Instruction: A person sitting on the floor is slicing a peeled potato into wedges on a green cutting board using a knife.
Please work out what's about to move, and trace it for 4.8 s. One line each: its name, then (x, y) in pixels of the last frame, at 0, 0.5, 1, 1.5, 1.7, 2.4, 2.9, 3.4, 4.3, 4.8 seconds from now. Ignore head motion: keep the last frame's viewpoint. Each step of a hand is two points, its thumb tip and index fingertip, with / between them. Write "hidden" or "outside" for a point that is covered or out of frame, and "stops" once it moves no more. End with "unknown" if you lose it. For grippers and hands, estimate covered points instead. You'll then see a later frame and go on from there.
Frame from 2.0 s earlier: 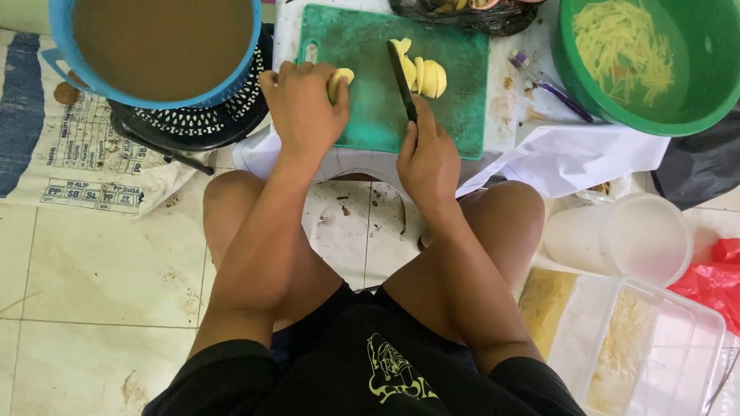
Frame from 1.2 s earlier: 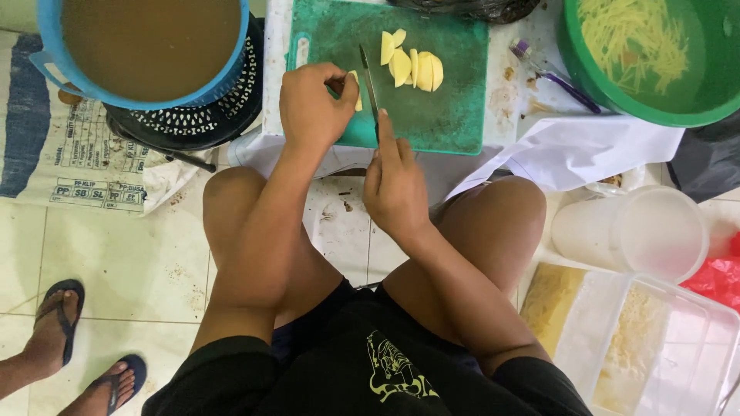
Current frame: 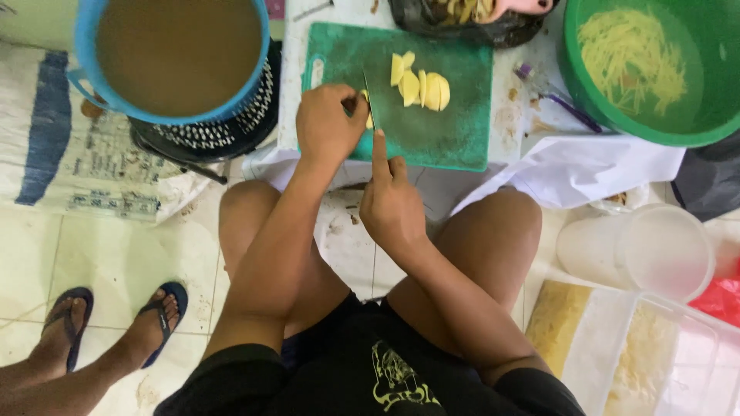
black-handled knife: (372, 117) (375, 117) (375, 119) (375, 121) (374, 117) (376, 119) (374, 121) (373, 119) (373, 135) (381, 152)
right hand: (382, 180)/(381, 135) (385, 179)/(382, 137) (383, 179)/(383, 135) (382, 181)/(382, 136) (383, 180)/(382, 134) (381, 184)/(382, 135) (380, 185)/(381, 135) (378, 184)/(381, 133) (373, 198)/(378, 151) (390, 212)/(390, 167)

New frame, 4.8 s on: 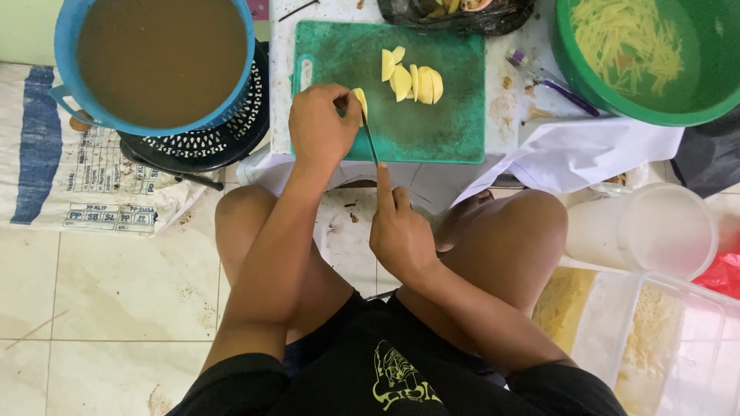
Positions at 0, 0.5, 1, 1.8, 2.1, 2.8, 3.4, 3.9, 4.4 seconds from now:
black-handled knife: (373, 150) (402, 121) (391, 120) (364, 124) (364, 123) (361, 120) (361, 120) (362, 122) (389, 106)
potato slice: (362, 102) (387, 81) stops
potato slice: hidden hidden hidden hidden hidden hidden (360, 111) (360, 111) (390, 92)
right hand: (385, 211)/(383, 165) (417, 168)/(414, 129) (397, 180)/(400, 135) (371, 193)/(371, 139) (367, 194)/(373, 143) (361, 189)/(372, 139) (364, 185)/(367, 135) (365, 187)/(368, 136) (409, 168)/(400, 125)

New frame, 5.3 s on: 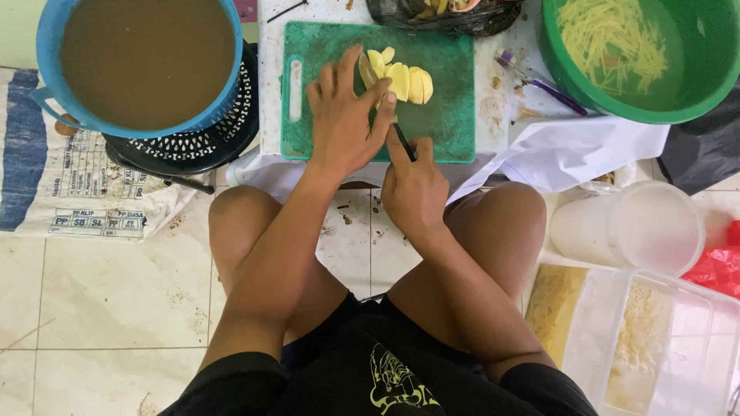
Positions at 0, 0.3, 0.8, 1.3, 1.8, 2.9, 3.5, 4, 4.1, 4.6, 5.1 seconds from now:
black-handled knife: (383, 102) (386, 103) (361, 117) (360, 117) (356, 119) (354, 115) (376, 138) (397, 123) (398, 122) (396, 124) (387, 118)
potato slice: hidden hidden hidden hidden hidden (351, 104) (365, 108) (385, 85) (386, 83) (390, 86) (391, 90)
left hand: (392, 99)/(388, 82) (336, 81)/(332, 63) (340, 107)/(343, 97) (337, 105)/(341, 106) (335, 107)/(340, 109) (342, 107)/(339, 107) (340, 110)/(338, 108) (340, 120)/(362, 94) (347, 123)/(371, 90) (349, 118)/(375, 87) (328, 86)/(330, 67)
right hand: (399, 168)/(391, 125) (394, 164)/(401, 122) (377, 171)/(370, 131) (376, 176)/(369, 133) (373, 179)/(364, 135) (364, 178)/(363, 129) (393, 197)/(389, 154) (412, 176)/(400, 140) (412, 175)/(401, 138) (410, 178)/(398, 140) (398, 173)/(399, 135)

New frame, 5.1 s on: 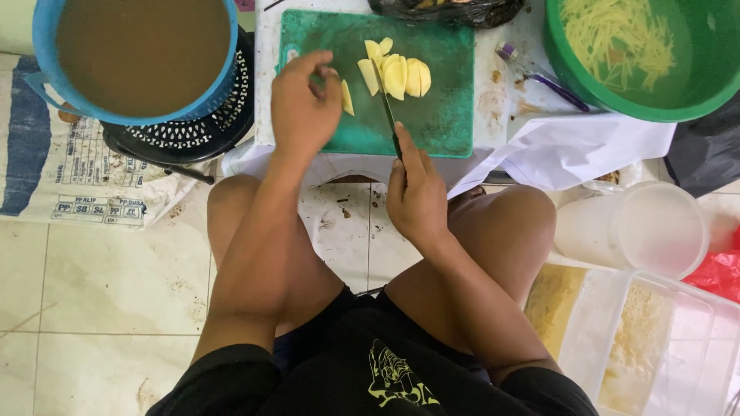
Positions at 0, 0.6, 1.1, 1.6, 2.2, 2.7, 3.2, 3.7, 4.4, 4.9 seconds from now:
black-handled knife: (388, 110) (360, 110) (357, 112) (355, 115) (356, 113) (355, 113) (355, 114) (354, 113) (366, 115) (365, 115)
left hand: (329, 77)/(331, 58) (339, 102)/(337, 100) (339, 102)/(338, 100) (338, 103)/(338, 102) (338, 103)/(338, 102) (335, 99)/(339, 98) (336, 102)/(341, 102) (335, 103)/(336, 101) stops
right hand: (399, 167)/(401, 128) (373, 176)/(373, 132) (370, 182)/(369, 135) (368, 181)/(368, 135) (371, 180)/(368, 134) (373, 177)/(364, 133) (374, 176)/(365, 133) (369, 179)/(366, 134) (376, 176)/(376, 133) (379, 171)/(374, 131)

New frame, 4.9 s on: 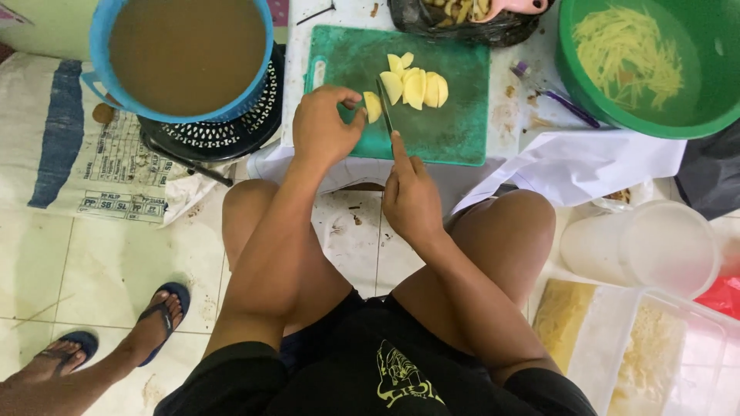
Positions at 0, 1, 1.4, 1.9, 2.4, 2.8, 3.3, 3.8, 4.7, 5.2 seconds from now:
right hand: (398, 173)/(396, 134) (400, 173)/(398, 132) (401, 172)/(397, 133) (399, 172)/(395, 132) (393, 175)/(389, 137) (394, 174)/(390, 136) (394, 175)/(395, 134) (387, 180)/(389, 136) (393, 180)/(395, 135) (387, 182)/(389, 137)

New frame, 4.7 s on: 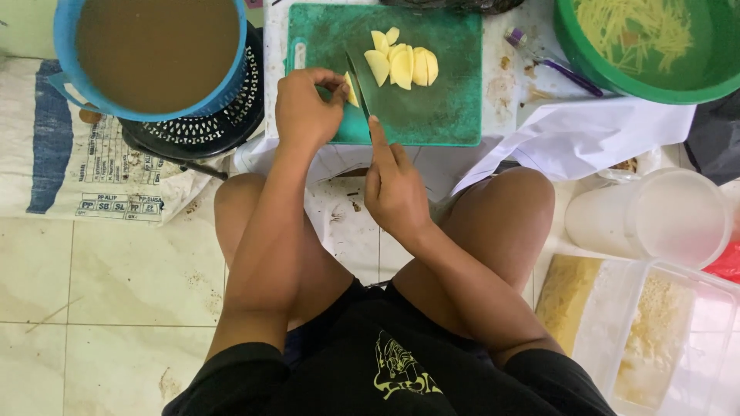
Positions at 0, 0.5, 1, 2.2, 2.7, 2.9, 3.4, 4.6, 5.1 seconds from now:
black-handled knife: (363, 102) (359, 106) (358, 107) (386, 135) (400, 130) (396, 134) (397, 125) (410, 106) (384, 103)
peeled potato chunk: (350, 90) (349, 90) (349, 89) (345, 88) (348, 93) (355, 98) (342, 68) (336, 45) (336, 45)
potato slice: hidden hidden (353, 88) (351, 87) (362, 81) (365, 88) (356, 65) (354, 60) (348, 63)
left hand: (339, 94)/(341, 86) (334, 97)/(340, 88) (334, 97)/(340, 88) (333, 104)/(344, 71) (333, 106)/(351, 74) (341, 107)/(358, 76) (336, 76)/(338, 54) (406, 94)/(391, 81) (358, 69)/(348, 56)
right hand: (379, 169)/(375, 121) (373, 171)/(370, 123) (369, 173)/(369, 123) (416, 182)/(401, 148) (425, 178)/(414, 145) (422, 183)/(409, 150) (423, 177)/(412, 144) (429, 153)/(415, 123) (408, 150)/(391, 121)

